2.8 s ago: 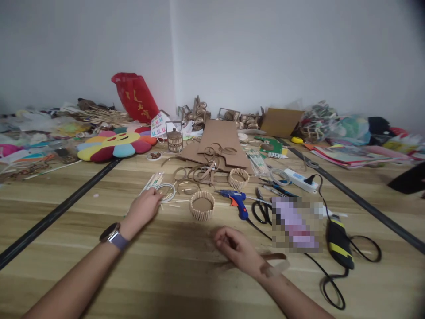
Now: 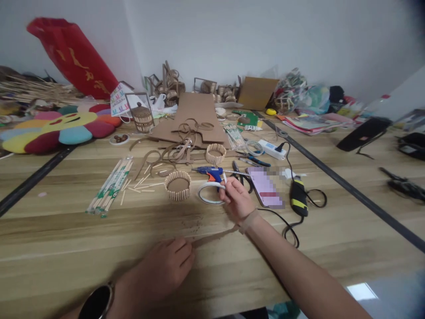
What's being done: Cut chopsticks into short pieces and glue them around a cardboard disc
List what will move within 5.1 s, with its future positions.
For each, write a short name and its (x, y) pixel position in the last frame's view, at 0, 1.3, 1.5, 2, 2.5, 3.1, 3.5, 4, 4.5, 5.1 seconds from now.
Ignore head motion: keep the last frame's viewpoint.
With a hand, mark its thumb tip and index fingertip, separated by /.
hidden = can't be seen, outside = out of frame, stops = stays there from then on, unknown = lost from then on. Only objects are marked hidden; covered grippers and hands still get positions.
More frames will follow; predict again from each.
white double-sided tape roll: (212, 193) (226, 255) (221, 249) (221, 249) (224, 258) (227, 258) (226, 256) (224, 253) (221, 253) (220, 255)
long thin cardboard strip: hidden (210, 202) (198, 198) (194, 207) (203, 212) (200, 234) (200, 206) (194, 215) (192, 216) (192, 219)
right hand: (227, 181)/(222, 186) (208, 244)/(211, 245) (205, 240)/(205, 241) (202, 238)/(202, 239) (205, 251)/(213, 245) (209, 253)/(214, 247) (206, 246)/(206, 248) (205, 241)/(204, 245) stops

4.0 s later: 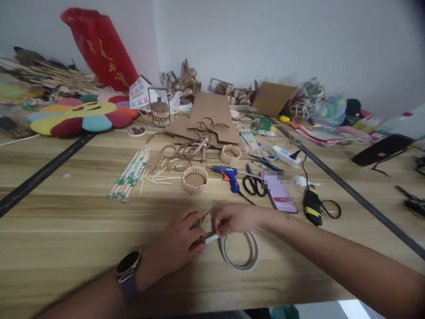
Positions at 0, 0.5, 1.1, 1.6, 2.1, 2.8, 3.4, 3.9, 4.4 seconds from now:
white double-sided tape roll: (240, 250) (236, 250) (236, 251) (236, 252) (236, 251) (237, 253) (237, 255) (236, 255) (246, 243)
right hand: (221, 237)/(219, 240) (219, 235)/(216, 241) (219, 234)/(215, 241) (217, 232)/(216, 239) (217, 231)/(216, 235) (216, 228)/(216, 231) (215, 229)/(214, 231) (216, 230)/(214, 233) (226, 226)/(225, 230)

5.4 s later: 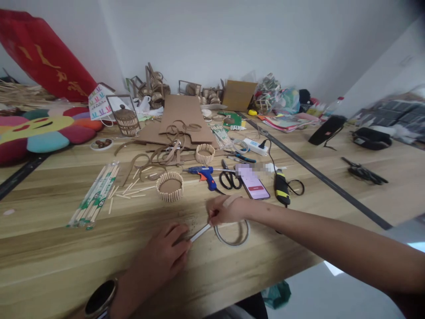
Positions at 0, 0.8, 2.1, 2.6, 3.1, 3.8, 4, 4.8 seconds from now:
white double-sided tape roll: (231, 230) (233, 232) (221, 234) (222, 235) (225, 229) (236, 221) (240, 220) (242, 221)
long thin cardboard strip: (222, 203) (220, 203) (194, 229) (200, 225) (200, 226) (208, 222) stops
left hand: (185, 246)/(191, 248) (190, 257)/(191, 253) unknown
right hand: (213, 225)/(215, 225) (216, 228)/(219, 227) (199, 232)/(204, 234) (201, 232)/(207, 234) (205, 224)/(210, 229) (212, 226)/(222, 218) (215, 224)/(224, 217) (220, 217)/(225, 217)

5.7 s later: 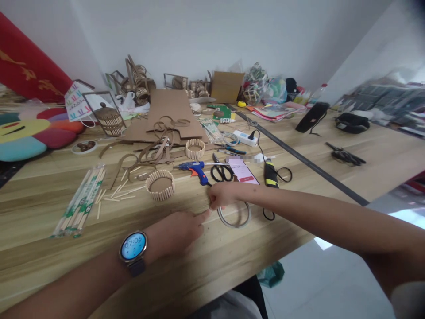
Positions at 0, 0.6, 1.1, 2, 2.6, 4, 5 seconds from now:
white double-sided tape roll: (234, 213) (228, 223) (228, 223) (222, 224) (221, 224) (227, 224) (245, 215)
long thin cardboard strip: (207, 213) (203, 220) (203, 221) (198, 218) (198, 218) (195, 235) hidden
left hand: (190, 235)/(195, 232) (191, 232)/(195, 233) (190, 231)/(193, 233) (199, 214)/(198, 217) (196, 213)/(198, 215) (156, 239)/(142, 259) unknown
right hand: (213, 210)/(218, 211) (211, 215)/(217, 222) (211, 215)/(217, 222) (204, 215)/(207, 219) (204, 217)/(205, 223) (215, 225)/(217, 224) (230, 217)/(233, 216)

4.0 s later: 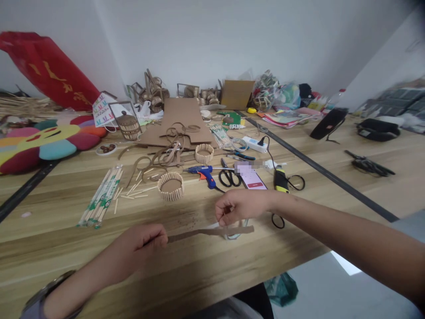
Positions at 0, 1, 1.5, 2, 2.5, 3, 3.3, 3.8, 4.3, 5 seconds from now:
white double-sided tape roll: (234, 227) (252, 220) (270, 212) (278, 204) (235, 225) (232, 222) (229, 221) (227, 221) (225, 229) (225, 227)
long thin cardboard strip: (203, 232) hidden hidden (151, 238) (121, 227) stops
right hand: (222, 227)/(224, 226) (237, 220)/(240, 220) (253, 211)/(259, 209) (260, 192)/(267, 194) (220, 213)/(227, 214) (224, 203)/(211, 203) (223, 199)/(212, 197) (222, 194)/(218, 197) (223, 198)/(216, 203) (231, 189)/(228, 193)

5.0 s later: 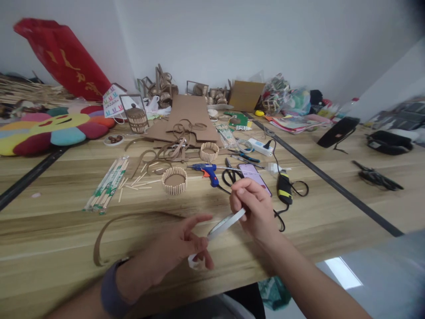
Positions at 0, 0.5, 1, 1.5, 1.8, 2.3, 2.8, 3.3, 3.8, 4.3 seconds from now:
white double-sided tape roll: (227, 223) (219, 218) (204, 205) (206, 183) (204, 182) (203, 190) (202, 194) (209, 195) (207, 196) (204, 195)
left hand: (216, 238)/(215, 224) (219, 231)/(214, 242) (193, 216)/(200, 203) (179, 209)/(185, 215) (178, 213)/(181, 218) (174, 215)/(179, 217) (172, 213)/(169, 225) (127, 185)/(121, 197) (159, 186)/(157, 191) (189, 216)/(186, 232)
right hand: (236, 187)/(232, 190) (225, 186)/(224, 187) (209, 211)/(198, 193) (208, 196)/(197, 195) (197, 204)/(190, 189) (202, 204)/(186, 198) (203, 206)/(191, 188) (210, 198)/(207, 198) (210, 198)/(204, 194) (194, 206)/(204, 178)

